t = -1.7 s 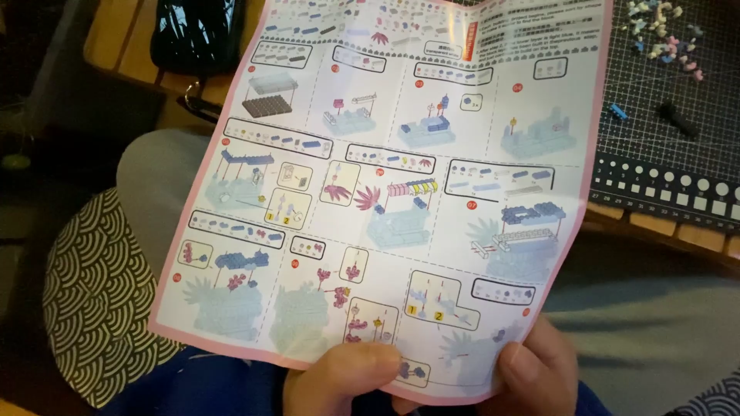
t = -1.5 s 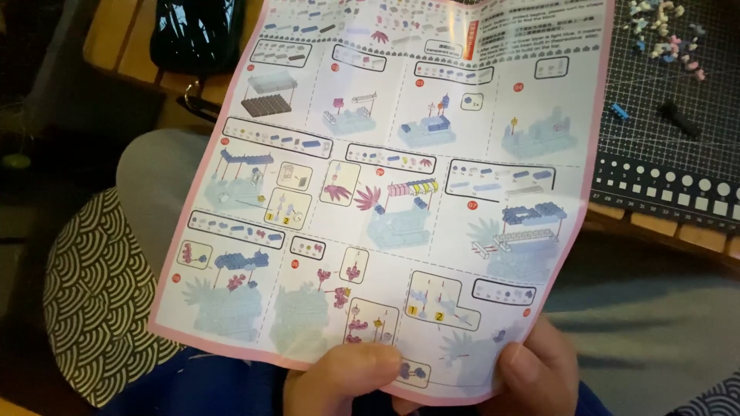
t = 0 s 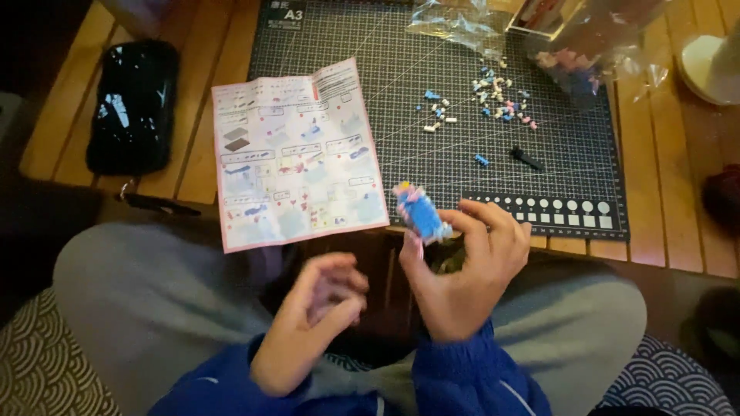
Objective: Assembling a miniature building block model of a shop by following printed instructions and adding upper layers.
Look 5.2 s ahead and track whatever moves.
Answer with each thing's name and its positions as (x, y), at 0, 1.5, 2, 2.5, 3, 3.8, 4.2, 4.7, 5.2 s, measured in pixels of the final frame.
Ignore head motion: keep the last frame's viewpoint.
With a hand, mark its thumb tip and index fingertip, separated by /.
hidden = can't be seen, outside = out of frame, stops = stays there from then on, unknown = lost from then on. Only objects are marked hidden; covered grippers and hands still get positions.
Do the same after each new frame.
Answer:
blue and pink block shop model: (422, 215) (377, 320) (353, 302) (371, 322) (365, 318) (359, 317) (361, 318) (367, 294) (348, 282)
small pale blue block ornament: hidden (397, 309) (374, 292) (388, 306) (395, 318) (395, 317) (395, 317) (393, 295) (377, 291)
left hand: (352, 298)/(349, 261) (357, 308)/(372, 306) (350, 321)/(364, 290) (369, 335)/(376, 326) (376, 350)/(361, 328) (377, 357)/(335, 333) (382, 360)/(335, 335) (371, 331)/(360, 287) (367, 312)/(352, 269)
right hand: (413, 231)/(440, 219) (336, 352)/(392, 321) (364, 339)/(391, 297) (406, 297)/(396, 303) (410, 316)/(397, 307) (407, 317)/(399, 311) (406, 317)/(398, 311) (405, 295)/(399, 291) (388, 294)/(384, 288)

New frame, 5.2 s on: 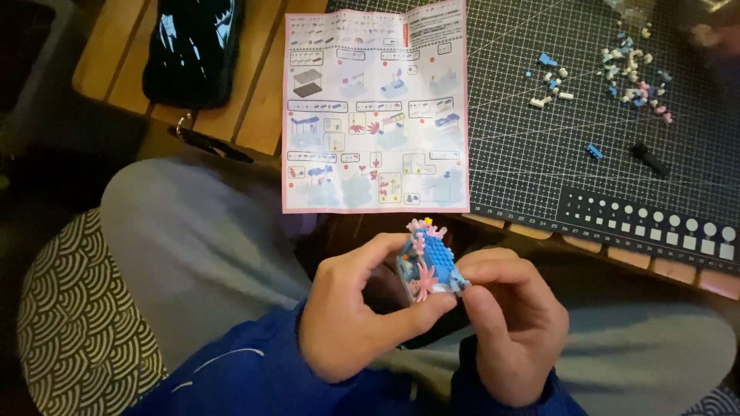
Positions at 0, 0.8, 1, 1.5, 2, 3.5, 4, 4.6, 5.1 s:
blue and pink block shop model: (427, 263) (425, 263) (428, 266) (440, 275) (438, 279) (434, 278) (426, 276) (447, 254) (545, 199)
small pale blue block ornament: (459, 281) (467, 298) (470, 301) (472, 302) (472, 300) (468, 296) (451, 302) hidden hidden
left hand: (448, 303)/(433, 250) (448, 302)/(427, 261) (449, 304)/(433, 269) (460, 313)/(441, 295) (463, 322)/(447, 271) (457, 317)/(434, 241) (442, 307)/(426, 252) (459, 288)/(454, 236) (550, 241)/(513, 169)
right hand: (474, 287)/(467, 278) (470, 306)/(469, 296) (474, 306)/(470, 298) (476, 308)/(472, 301) (475, 306)/(474, 299) (472, 305)/(473, 293) (461, 316)/(464, 294) (472, 301)/(480, 277) (593, 220)/(595, 197)

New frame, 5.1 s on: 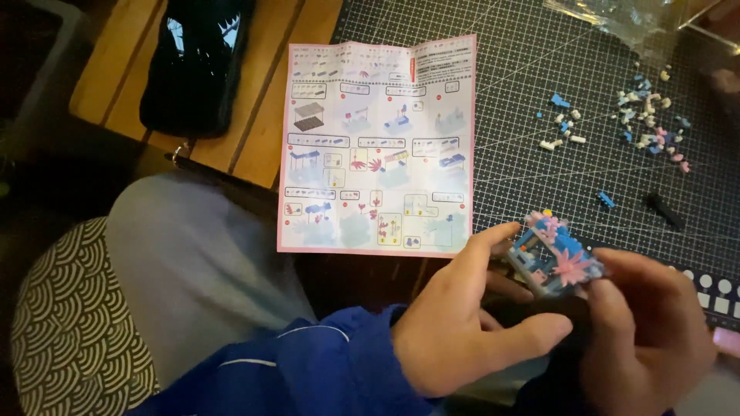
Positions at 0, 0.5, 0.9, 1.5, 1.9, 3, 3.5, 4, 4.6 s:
pink-bordered instruction sheet: (378, 146) (378, 151) (354, 224) (362, 254) (374, 194) (420, 165) (413, 164) (395, 164) (378, 156)
blue and pink block shop model: (552, 257) (545, 203) (474, 140) stops
left hand: (556, 324)/(519, 223) (409, 251)/(415, 257) (393, 335)/(409, 354) outside/(421, 405) (411, 335)/(335, 258) (474, 296)/(461, 268) (438, 261)/(436, 239) (451, 247)/(430, 219) (400, 264)/(400, 228)
right hand: (603, 283)/(605, 257) (577, 230)/(582, 217) (479, 355)/(477, 295) (481, 407)/(457, 352) (450, 308)/(441, 282) (494, 259)/(500, 244) (505, 275)/(497, 263) (460, 270)/(454, 259) (468, 262)/(454, 256)

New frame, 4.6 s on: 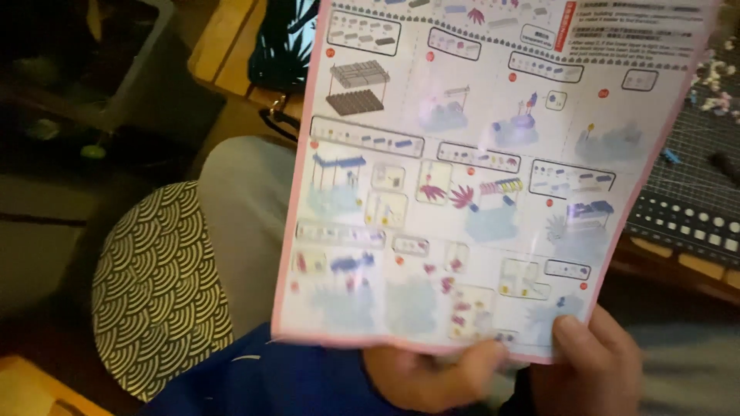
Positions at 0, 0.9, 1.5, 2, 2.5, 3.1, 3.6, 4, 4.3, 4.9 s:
pink-bordered instruction sheet: (476, 168) (382, 174) (365, 167) (395, 202) (451, 275) (425, 104) (441, 155) (420, 136) (439, 132) (450, 115)
blue and pink block shop model: (719, 193) (719, 193) (719, 193) (719, 193) (719, 193) (719, 193) (719, 193) (689, 219) (672, 200) (648, 172)
left hand: (494, 350)/(486, 282) (405, 356)/(398, 292) (400, 353)/(407, 357) (419, 385)/(423, 406) outside (384, 205)/(365, 163) (409, 259)/(408, 288) (382, 234)/(387, 232) (388, 279)/(388, 239) (397, 260)/(395, 224)
right hand: (554, 321)/(525, 302) (475, 325)/(443, 304) (470, 324)/(434, 301) (492, 357)/(453, 318) outside/(497, 401) (528, 290)/(505, 334) (643, 281)/(699, 235) (602, 276)/(640, 232) (679, 260)/outside (627, 233)/(725, 133)

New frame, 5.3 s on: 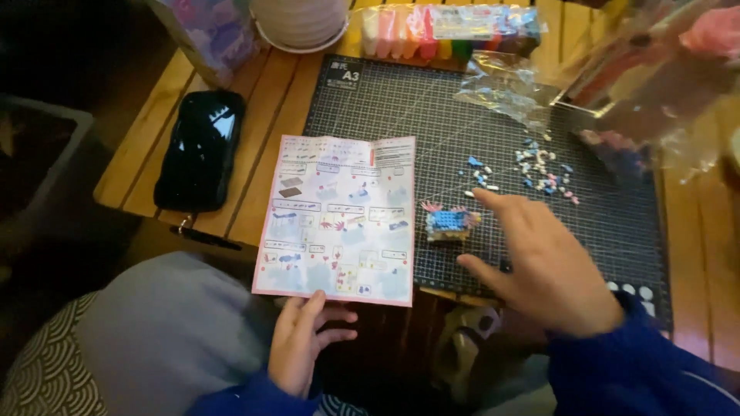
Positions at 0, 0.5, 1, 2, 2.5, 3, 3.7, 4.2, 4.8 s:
pink-bordered instruction sheet: (341, 217) (344, 216) (349, 216) (343, 204) (342, 204) (342, 206) (341, 206) (343, 215) (231, 185)
blue and pink block shop model: (449, 223) (444, 209) (446, 211) (457, 202) (458, 200) (458, 204) (462, 205) (462, 203) (467, 208)
left hand: (319, 290)/(327, 285) (331, 281)/(342, 277) (336, 284)/(334, 276) (325, 289)/(326, 272) (325, 289)/(312, 259) (323, 289)/(311, 259) (324, 292)/(310, 256) (324, 301)/(298, 265) (289, 287)/(282, 255)
right hand: (462, 264)/(475, 193) (447, 274)/(442, 207) (457, 265)/(442, 205) (455, 270)/(460, 196) (449, 262)/(454, 198) (451, 272)/(455, 199) (451, 273)/(459, 197) (447, 268)/(460, 194) (413, 288)/(413, 219)

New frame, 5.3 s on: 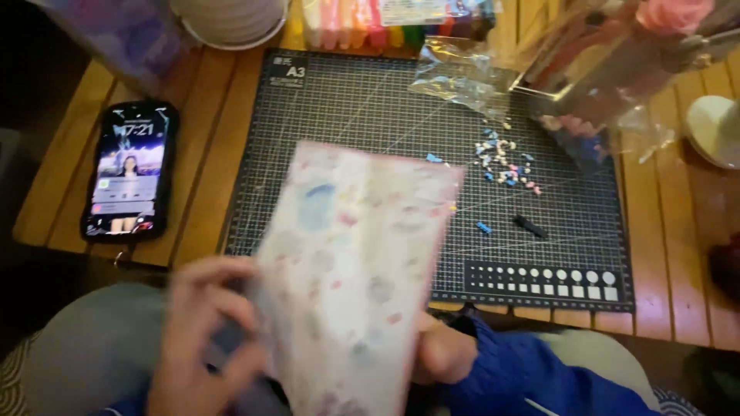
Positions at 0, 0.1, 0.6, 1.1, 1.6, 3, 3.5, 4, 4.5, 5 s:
pink-bordered instruction sheet: (347, 289) (327, 292) (355, 265) (279, 235) (297, 217) (318, 235) (318, 240) (312, 245) (324, 264) (357, 321)
left hand: (265, 344)/(259, 324) (266, 315)/(233, 264) (289, 272)/(277, 217) (243, 247)/(226, 207) (232, 229)/(182, 146) (363, 267)/(359, 260) (344, 289)/(308, 227) (316, 288)/(320, 246) (344, 335)/(321, 257) (255, 334)/(237, 290)
right hand: (401, 363)/(296, 290) (418, 364)/(294, 300) (420, 275)/(400, 267) (477, 235)/(480, 208) (481, 232)/(474, 212) (490, 251)/(488, 224) (496, 252)/(496, 228) (494, 248)/(490, 232) (405, 281)/(422, 267) (424, 320)/(433, 318)

